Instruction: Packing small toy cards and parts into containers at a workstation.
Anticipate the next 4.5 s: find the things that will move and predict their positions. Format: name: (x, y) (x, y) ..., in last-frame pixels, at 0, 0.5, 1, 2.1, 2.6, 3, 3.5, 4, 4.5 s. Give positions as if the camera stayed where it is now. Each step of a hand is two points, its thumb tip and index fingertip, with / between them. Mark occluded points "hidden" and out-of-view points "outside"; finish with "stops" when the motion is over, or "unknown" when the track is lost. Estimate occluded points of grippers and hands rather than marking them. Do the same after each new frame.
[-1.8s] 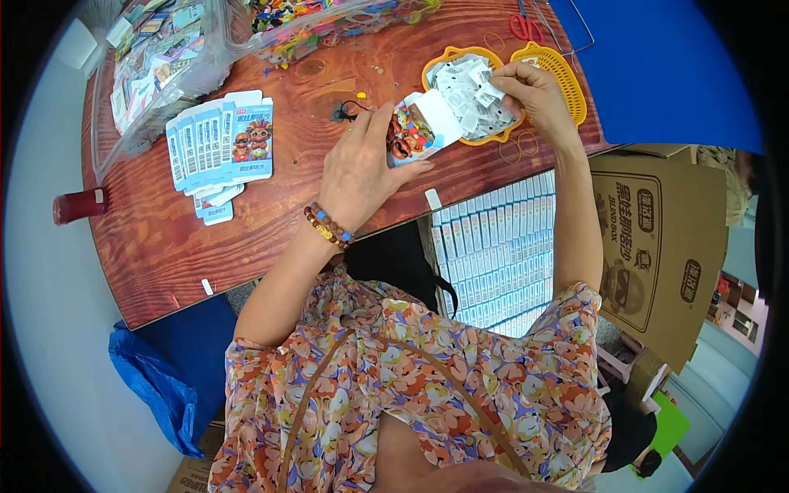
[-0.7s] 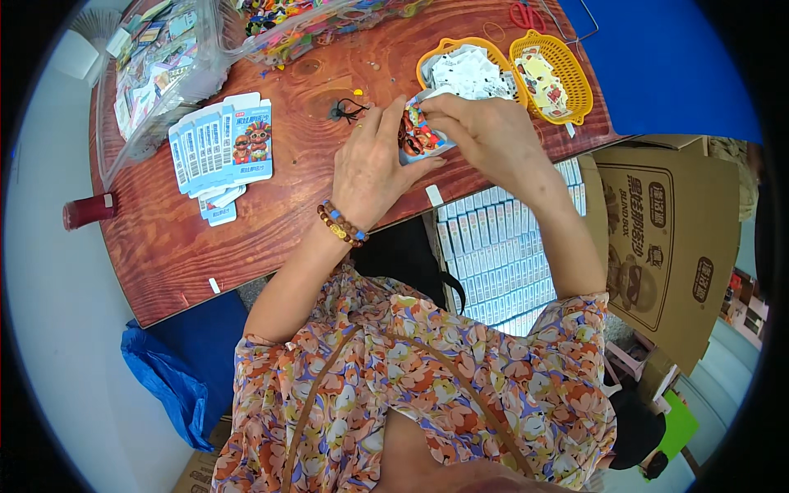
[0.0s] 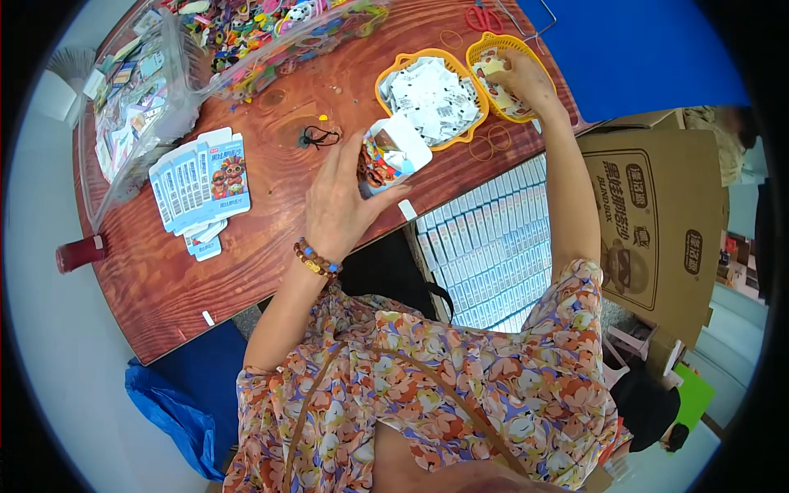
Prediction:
blue cartoon toy box: (388, 158) (374, 162) (367, 159) (343, 174) (295, 205) (280, 227) (282, 246) (280, 250) (274, 251)
pale yellow sticker card: hidden (504, 65) (479, 56) (342, 161) (286, 179) (272, 217) hidden hidden hidden
left hand: (400, 188)/(360, 129) (388, 190)/(343, 133) (381, 190)/(335, 137) (362, 201)/(313, 151) (325, 220)/(265, 186) (307, 242)/(244, 212) (307, 261)/(248, 238) (306, 265)/(248, 241) (297, 262)/(242, 242)
right hand: (496, 74)/(504, 58) (513, 63)/(514, 64) (492, 53)/(495, 51) (342, 150)/(355, 146) (304, 193)/(302, 183) (288, 222)/(283, 215) (285, 246)/(286, 232) (279, 253)/(275, 244) (280, 243)/(281, 237)

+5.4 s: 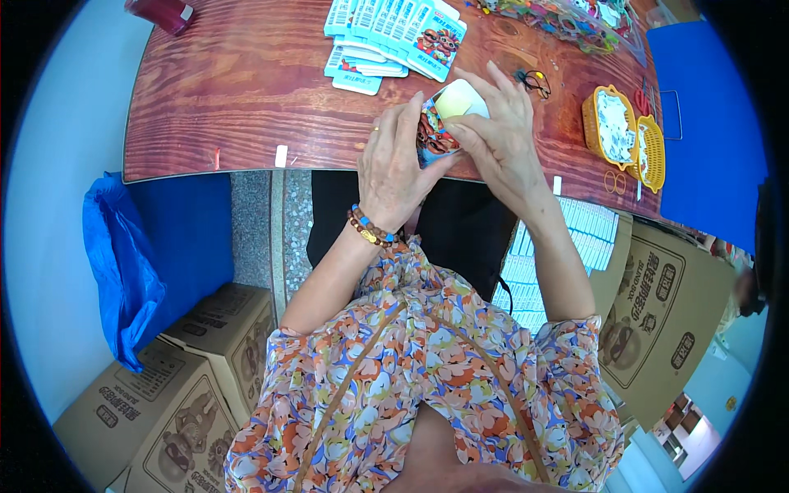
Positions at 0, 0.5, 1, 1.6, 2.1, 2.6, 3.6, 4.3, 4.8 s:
blue cartoon toy box: (440, 127) (439, 126) (446, 127) (439, 160) (437, 173) (435, 181) (441, 191) (448, 202) (454, 199)
left hand: (450, 156)/(419, 94) (446, 154)/(419, 93) (458, 154)/(423, 98) (421, 163)/(411, 117) (425, 167)/(425, 139) (425, 173)/(418, 141) (431, 174)/(417, 140) (442, 188)/(435, 151) (446, 185)/(447, 156)
right hand: (454, 133)/(452, 117) (456, 125)/(451, 114) (464, 144)/(470, 116) (468, 148)/(466, 133) (466, 148)/(459, 134) (461, 158)/(447, 148) (469, 173)/(454, 158) (473, 183)/(459, 169) (476, 194)/(469, 169)

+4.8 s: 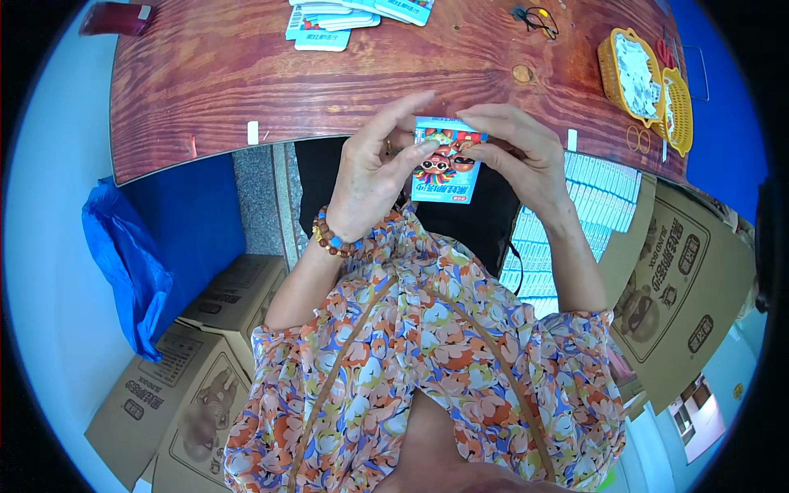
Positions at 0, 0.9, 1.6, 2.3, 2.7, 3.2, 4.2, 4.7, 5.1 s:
blue cartoon toy box: (446, 160) (487, 197) (510, 225) hidden hidden hidden hidden hidden hidden
blue cartoon toy box: (408, 9) (408, 9) (408, 9) (408, 9) outside (396, 23) (401, 84) (413, 109) (411, 122)
left hand: (434, 144)/(435, 110) (471, 179)/(478, 161) (450, 189)/(457, 159) (394, 12)/outside outside (398, 72)/outside (390, 91)/(360, 35) (399, 112)/(383, 60) (400, 126)/(384, 67)
right hand: (474, 152)/(463, 124) (502, 193)/(491, 183) (504, 230)/(512, 235) (546, 223)/(548, 216) (577, 153)/(575, 134) (420, 0)/(413, 4) (437, 52)/(427, 38) (451, 49)/(433, 39) (438, 74)/(417, 61)

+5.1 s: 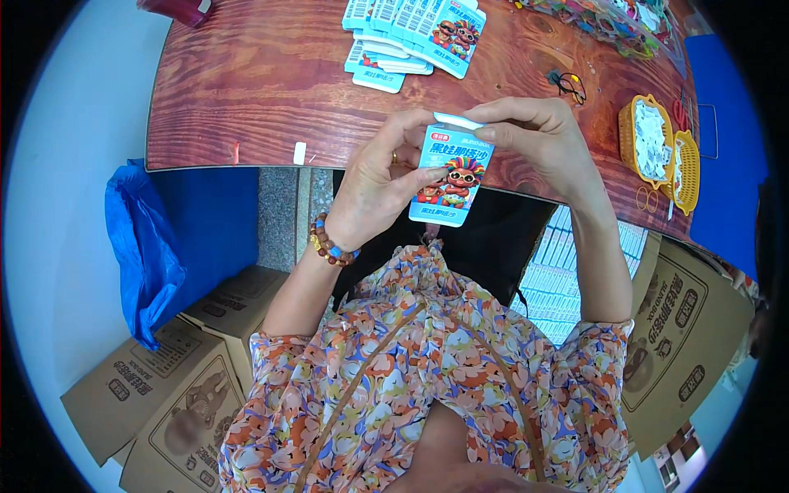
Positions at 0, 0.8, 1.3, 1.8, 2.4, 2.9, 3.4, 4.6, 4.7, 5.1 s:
blue cartoon toy box: (451, 171) (447, 179) (454, 186) (457, 169) (408, 93) (349, 94) (364, 86) (451, 90) (458, 91) (456, 81)
silvery wrapped card packet: hidden hidden hidden hidden hidden outside outside (454, 82) (462, 82) (460, 73)
left hand: (441, 174)/(436, 118) (443, 178)/(429, 115) (447, 179)/(443, 131) (441, 163)/(442, 117) (426, 127)/(379, 61) (391, 120)/(331, 75) (396, 110)/(344, 68) (466, 130)/(424, 68) (471, 133)/(432, 64) (466, 119)/(430, 48)
right hand: (482, 132)/(465, 118) (481, 151)/(465, 135) (481, 160)/(471, 139) (485, 133)/(474, 119) (425, 78)/(420, 86) outside outside outside outside outside

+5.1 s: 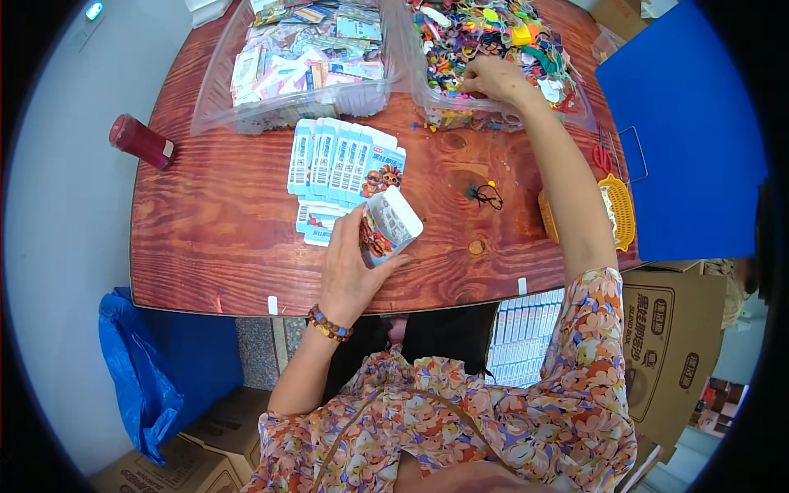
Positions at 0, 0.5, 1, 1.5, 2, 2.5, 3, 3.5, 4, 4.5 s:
blue cartoon toy box: (388, 228) (405, 193) (413, 208) (409, 211) (411, 216) (415, 213) (438, 223) (488, 241) (528, 232) (529, 230)
silvery wrapped card packet: (391, 219) (409, 183) (417, 201) (413, 204) (416, 209) (418, 206) (443, 216) (492, 236) (533, 227) (527, 229)
small white sachet: hidden hidden hidden hidden hidden hidden hidden (554, 215) (572, 221) (556, 215)
left hand: (403, 257)/(363, 204) (418, 228)/(379, 173) (421, 241)/(385, 187) (419, 246)/(383, 192) (423, 249)/(388, 192) (427, 249)/(392, 191) (450, 255)/(421, 205) (483, 271)/(474, 218) (514, 262)/(513, 208) (521, 259)/(523, 208)
right hand: (467, 89)/(470, 84) (460, 126)/(451, 111) (458, 68)/(455, 62) (461, 67)/(466, 71) (472, 66)/(470, 62) (479, 66)/(481, 73) (479, 215)/(475, 200) (557, 207)/(557, 209) (579, 208)/(579, 204) (558, 238)/(555, 227)

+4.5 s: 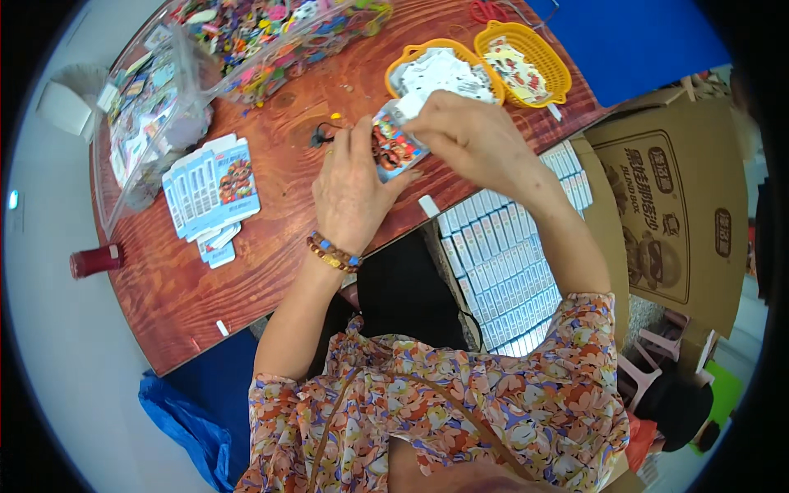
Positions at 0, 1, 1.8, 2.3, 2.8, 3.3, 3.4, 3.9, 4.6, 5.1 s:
blue cartoon toy box: (397, 141) (371, 164) (285, 217) (274, 228) (270, 219) (282, 245) (280, 256) (285, 273) (300, 285) (301, 287)
silvery wrapped card packet: (390, 142) (374, 156) (280, 208) (270, 220) (264, 211) hidden hidden hidden hidden hidden
left hand: (410, 177)/(371, 122) (378, 201)/(332, 152) (323, 225)/(261, 208) (311, 235)/(245, 224) (303, 228)/(243, 218) (283, 261)/(244, 232) (278, 270)/(240, 241) (283, 277)/(262, 260) (296, 287)/(269, 266) (299, 283)/(265, 264)
right hand: (428, 132)/(421, 121) (498, 55)/(499, 60) (308, 245)/(291, 221) (294, 248)/(271, 219) (287, 239)/(269, 210) (302, 234)/(283, 219) (296, 241)/(279, 227) (288, 252)/(271, 236) (303, 251)/(288, 248) (301, 261)/(283, 255)

